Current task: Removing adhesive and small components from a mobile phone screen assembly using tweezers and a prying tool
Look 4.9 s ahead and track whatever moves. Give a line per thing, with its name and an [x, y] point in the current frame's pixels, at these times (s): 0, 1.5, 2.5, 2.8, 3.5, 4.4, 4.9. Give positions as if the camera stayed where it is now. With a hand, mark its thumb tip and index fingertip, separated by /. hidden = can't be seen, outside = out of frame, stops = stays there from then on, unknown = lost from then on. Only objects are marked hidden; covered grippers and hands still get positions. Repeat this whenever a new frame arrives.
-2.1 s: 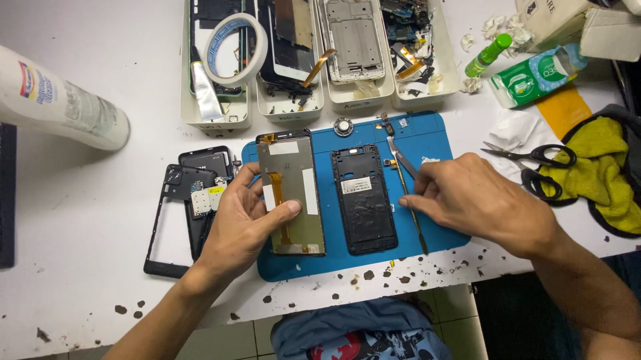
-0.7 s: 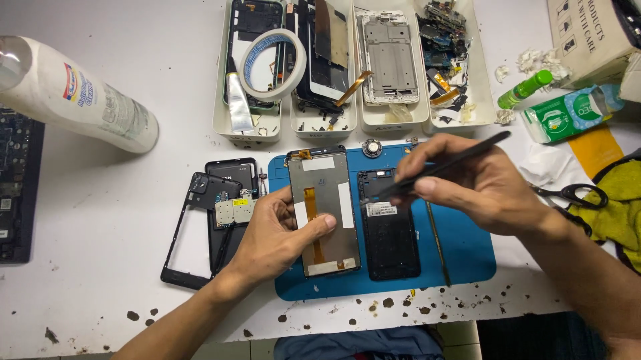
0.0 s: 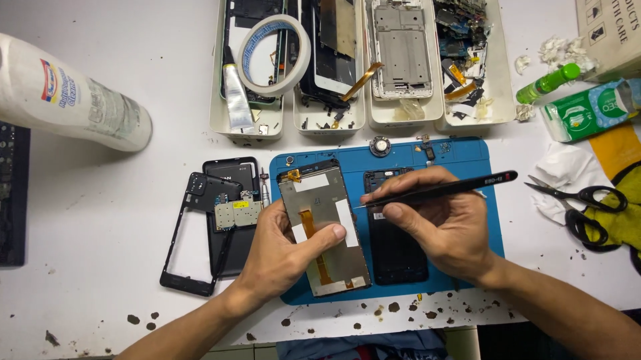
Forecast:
black tweezers: [439, 191] [427, 217] [433, 221] [433, 221] [432, 221] [435, 229] [450, 218]
right hand: [388, 211]/[394, 190] [377, 221]/[378, 214] [377, 222]/[379, 213] [380, 221]/[381, 214] [380, 221]/[380, 218] [379, 231]/[377, 228] [395, 214]/[391, 213]

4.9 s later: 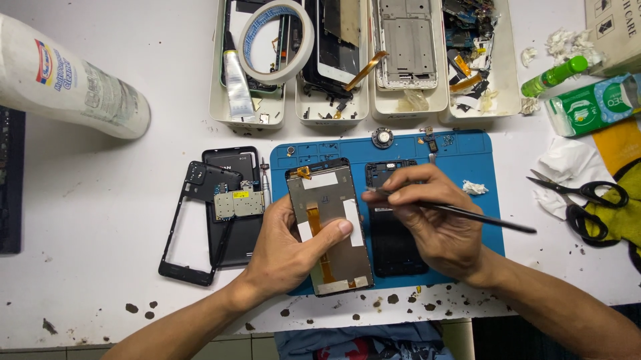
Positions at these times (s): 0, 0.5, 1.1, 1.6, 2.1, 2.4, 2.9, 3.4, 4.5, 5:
phone screen assembly with orange flex cable: [329, 226] [338, 231] [329, 219] [323, 210] [320, 207] stops
black tweezers: [453, 210] [412, 210] [442, 202] [431, 228] [426, 231] [424, 237] [422, 242] [419, 244] [418, 250] [423, 252]
white adhesive backing strip: [354, 222] [364, 231] [351, 214] [345, 199] stops
left hand: [348, 223]/[342, 204] [361, 233]/[359, 207] [337, 223]/[335, 192] [330, 213]/[322, 174] [328, 208]/[318, 168] stops
right hand: [397, 206]/[393, 205] [364, 222]/[385, 197] [414, 202]/[394, 172] [393, 237]/[378, 209] [384, 236]/[370, 215] [382, 240]/[369, 221] [381, 243]/[367, 222] [378, 244]/[365, 223] [376, 244]/[363, 228] [384, 250]/[367, 231]

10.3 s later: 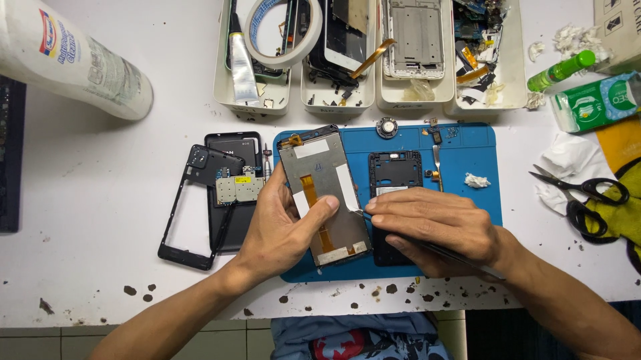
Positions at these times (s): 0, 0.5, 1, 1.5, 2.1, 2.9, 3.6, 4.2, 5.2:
phone screen assembly with orange flex cable: [324, 196] [326, 197] [325, 197] [327, 198] [328, 200] [331, 201] [334, 203] stops
black tweezers: [431, 245] [429, 241] [427, 249] [430, 244] [433, 242] [438, 240] [450, 232] [454, 229] [466, 224]
white adhesive backing strip: [347, 188] [349, 189] [348, 189] [349, 190] [350, 190] [352, 192] [355, 193] [359, 193] [364, 187]
left hand: [333, 198]/[324, 162] [337, 199]/[329, 160] [334, 199]/[327, 163] [336, 199]/[329, 162] [337, 200]/[331, 163] [339, 203]/[333, 172] [343, 209]/[337, 175] stops
right hand: [386, 238]/[373, 221] [385, 232]/[371, 216] [384, 241]/[371, 224] [384, 235]/[371, 220] [388, 234]/[374, 221] [393, 225]/[375, 221] [402, 214]/[384, 209] [405, 211]/[388, 204] [414, 203]/[398, 194]

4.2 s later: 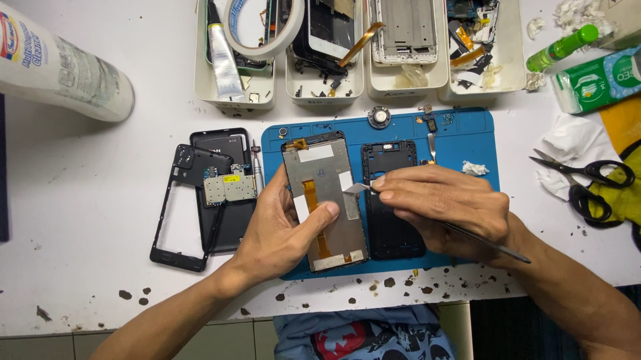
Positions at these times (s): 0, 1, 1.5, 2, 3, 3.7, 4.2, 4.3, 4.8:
phone screen assembly with orange flex cable: [324, 201] [325, 202] [326, 201] [322, 199] [321, 198] [330, 208] [331, 213] [330, 212] [334, 216]
black tweezers: [448, 225] [460, 218] [473, 212] outside [625, 174] [580, 164] [420, 175] [417, 178] [386, 198]
white adhesive backing strip: [352, 187] [357, 180] [364, 170] [520, 81] [512, 122] stops
left hand: [334, 204]/[325, 169] [334, 205]/[327, 170] [337, 205]/[329, 166] [334, 202]/[323, 163] [335, 203]/[322, 159] [339, 210]/[332, 168] [339, 211]/[336, 166] [338, 211]/[336, 169] [343, 215]/[339, 181]
right hand: [395, 208]/[378, 201] [405, 198]/[388, 189] [414, 189]/[403, 180] [615, 131]/[594, 117] [581, 162]/[568, 149] [510, 170]/[500, 152] [369, 185]/[360, 166] [369, 187]/[357, 168] [340, 198]/[328, 175]

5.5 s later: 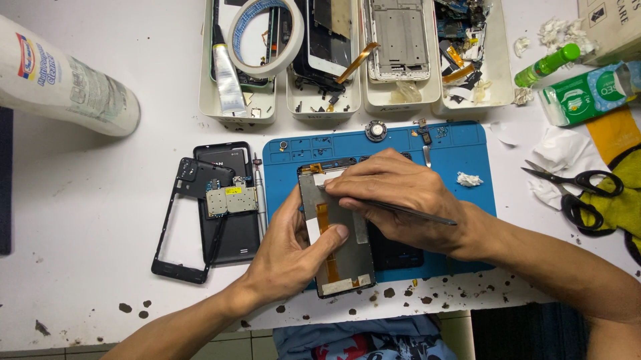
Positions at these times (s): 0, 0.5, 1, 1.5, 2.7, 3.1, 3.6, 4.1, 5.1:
right hand: [342, 204]/[331, 192] [343, 204]/[333, 181] [343, 207]/[333, 186] [344, 206]/[332, 183] [346, 206]/[334, 181] [346, 202]/[334, 188] [350, 202]/[338, 188] [351, 217]/[338, 190] [349, 211]/[338, 192]

